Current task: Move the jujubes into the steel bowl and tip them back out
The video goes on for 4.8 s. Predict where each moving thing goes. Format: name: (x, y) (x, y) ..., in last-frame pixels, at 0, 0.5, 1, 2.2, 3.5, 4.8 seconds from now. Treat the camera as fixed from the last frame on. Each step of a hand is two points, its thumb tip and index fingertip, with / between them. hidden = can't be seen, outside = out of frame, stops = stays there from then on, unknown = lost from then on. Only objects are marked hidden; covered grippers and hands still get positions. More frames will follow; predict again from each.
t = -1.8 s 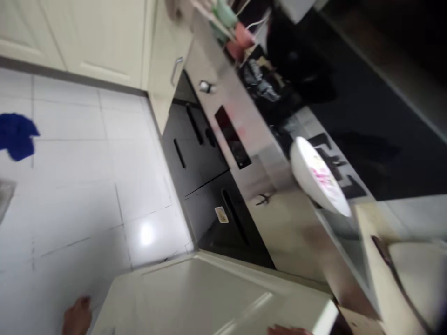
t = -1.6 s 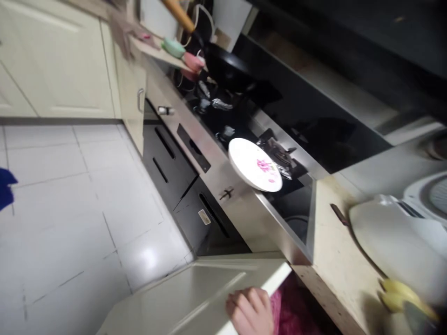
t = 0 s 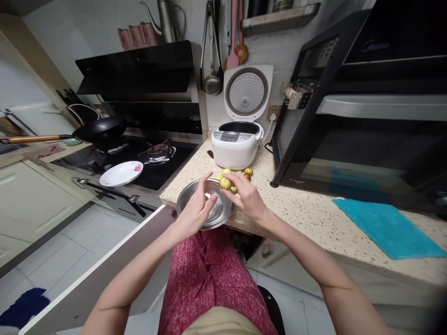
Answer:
steel bowl: (204, 202) (205, 203) (217, 209) (218, 211) (228, 215) (242, 217)
yellow jujube with brown patches: (226, 183) (255, 181) (246, 182) (249, 219) stops
mottled red and yellow jujube: (246, 197) (246, 197) (246, 197) hidden (255, 191) (247, 208)
left hand: (215, 194)/(215, 176) (210, 228)/(216, 225) (232, 241)/(232, 229) (216, 250)/(217, 228) (227, 258)/(217, 239) (234, 249)/(233, 230)
right hand: (224, 188)/(220, 177) (254, 187)/(252, 183) (245, 187)/(243, 179) (248, 185)/(249, 187) (252, 197)/(251, 191) (248, 210)/(239, 210)

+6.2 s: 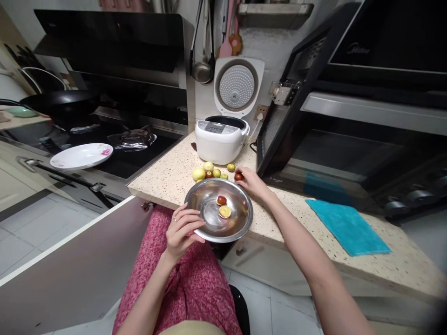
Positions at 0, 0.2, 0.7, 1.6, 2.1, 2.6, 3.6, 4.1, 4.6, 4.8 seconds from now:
steel bowl: (219, 210) (218, 210) (218, 209) (220, 210) (217, 209) (211, 206) (201, 203) stops
red-brown jujube: (239, 176) (236, 173) (227, 192) (200, 194) stops
small yellow-brown jujube: (230, 167) (230, 167) (230, 167) (230, 167) (230, 167) (231, 169) (227, 167) (210, 194) stops
left hand: (206, 241)/(204, 224) (206, 241)/(205, 224) (205, 240)/(205, 223) (207, 239)/(205, 225) (203, 237)/(199, 224) (196, 233)/(192, 221) (188, 229)/(184, 217) (189, 230)/(186, 216) (186, 229)/(188, 214) (185, 230)/(187, 214)
right hand: (236, 181)/(233, 176) (231, 179)/(232, 172) (225, 198)/(220, 193) (240, 171)/(232, 167) (236, 177)/(227, 167) (236, 177)/(227, 168) (226, 173)/(221, 165) (211, 200)/(205, 197) (215, 189)/(209, 189) (226, 174)/(221, 174)

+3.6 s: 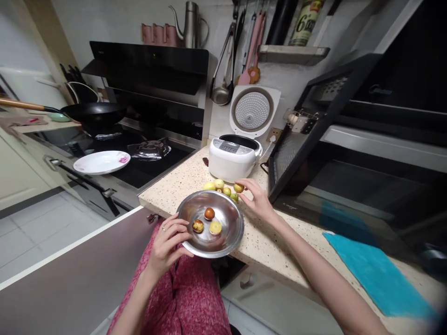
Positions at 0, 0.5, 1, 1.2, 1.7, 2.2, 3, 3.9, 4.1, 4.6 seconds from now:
small yellow-brown jujube: (239, 187) (219, 214) stops
green jujube: (234, 197) (234, 197) (234, 197) (234, 197) (235, 196) (236, 196) (206, 231) (211, 229) stops
right hand: (238, 193)/(233, 185) (220, 221)/(213, 217) (226, 210)/(219, 208) (237, 194)/(232, 194) (241, 198)/(233, 197) (238, 202)/(230, 199) (210, 238)/(201, 235) (238, 191)/(234, 193) (238, 192)/(235, 193) (235, 204)/(229, 204)

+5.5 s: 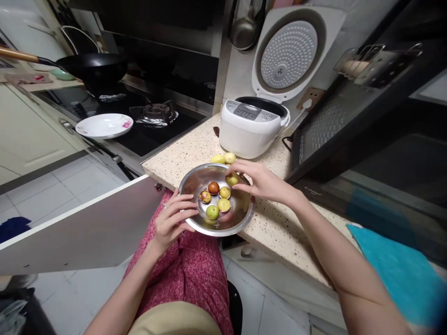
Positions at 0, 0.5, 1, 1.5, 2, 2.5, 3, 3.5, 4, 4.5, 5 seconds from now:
steel bowl: (217, 199) (215, 199) (217, 199) (204, 201) (192, 196) (193, 197) (198, 197) (218, 209) (225, 214) stops
yellow-green jujube with brown blush: (233, 180) (226, 188) (237, 216) stops
oval yellow-green jujube: hidden hidden hidden hidden (231, 178) (233, 183) (236, 176) (227, 189) (226, 196) (230, 200) (230, 200)
left hand: (195, 229)/(199, 213) (195, 228)/(199, 212) (193, 228)/(198, 211) (176, 226)/(182, 210) (164, 225)/(169, 208) (167, 223)/(173, 207) (177, 228)/(178, 211) (199, 241)/(198, 225) (208, 251)/(206, 232) stops
right hand: (232, 185)/(226, 179) (232, 188)/(226, 189) (238, 180)/(233, 182) (250, 171)/(242, 171) (239, 180)/(228, 176) (235, 184)/(231, 179) (235, 182)/(232, 174) (228, 195)/(221, 189) (231, 195)/(224, 192) (243, 169)/(235, 161) (239, 173)/(235, 167)

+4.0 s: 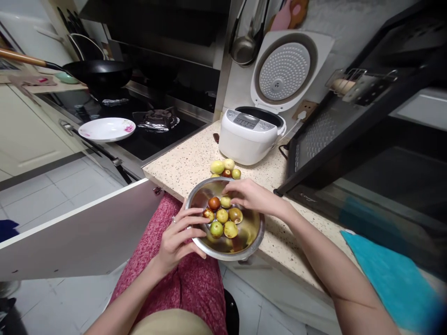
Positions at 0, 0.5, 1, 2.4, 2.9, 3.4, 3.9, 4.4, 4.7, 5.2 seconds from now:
steel bowl: (224, 219) (225, 218) (226, 218) (227, 218) (226, 218) (221, 218) (221, 219) (221, 218) (230, 216) (241, 217)
small yellow-green jujube: (236, 173) (236, 173) (236, 175) (220, 198) stops
dark red jujube with pale tip: (227, 173) (227, 173) (227, 173) (227, 173) (227, 173) (227, 173) (230, 174) (241, 174) (246, 184) (244, 191)
left hand: (208, 255)/(206, 236) (209, 254)/(208, 235) (208, 254)/(207, 235) (208, 254)/(207, 235) (207, 252)/(204, 236) (202, 250)/(197, 235) (201, 252)/(196, 236) (204, 250)/(199, 237) (216, 252)/(212, 236) (194, 202)/(203, 198)
right hand: (230, 200)/(223, 197) (242, 175)/(234, 167) (238, 179)/(234, 173) (228, 189)/(222, 192) (239, 178)/(228, 171) (235, 181)/(225, 171) (232, 180)/(224, 171) (236, 179)/(234, 175) (242, 192)/(240, 185) (247, 197)/(241, 195)

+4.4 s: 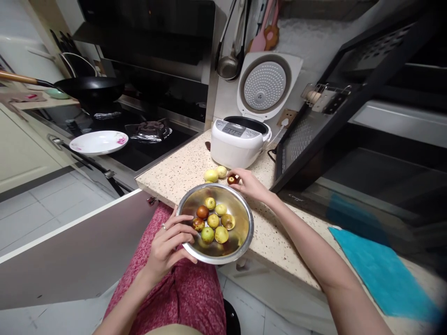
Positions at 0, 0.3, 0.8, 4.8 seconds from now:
steel bowl: (215, 223) (223, 221) (234, 219) (234, 219)
dark red jujube with pale tip: (233, 180) (236, 188) (236, 196) (231, 200)
pale yellow jujube: hidden hidden (208, 186) (222, 213)
left hand: (199, 255)/(193, 243) (211, 256)/(206, 241) (188, 209)/(196, 204) (228, 219)/(226, 215)
right hand: (228, 185)/(226, 181) (233, 196)/(231, 190) (239, 201)/(233, 199) unknown

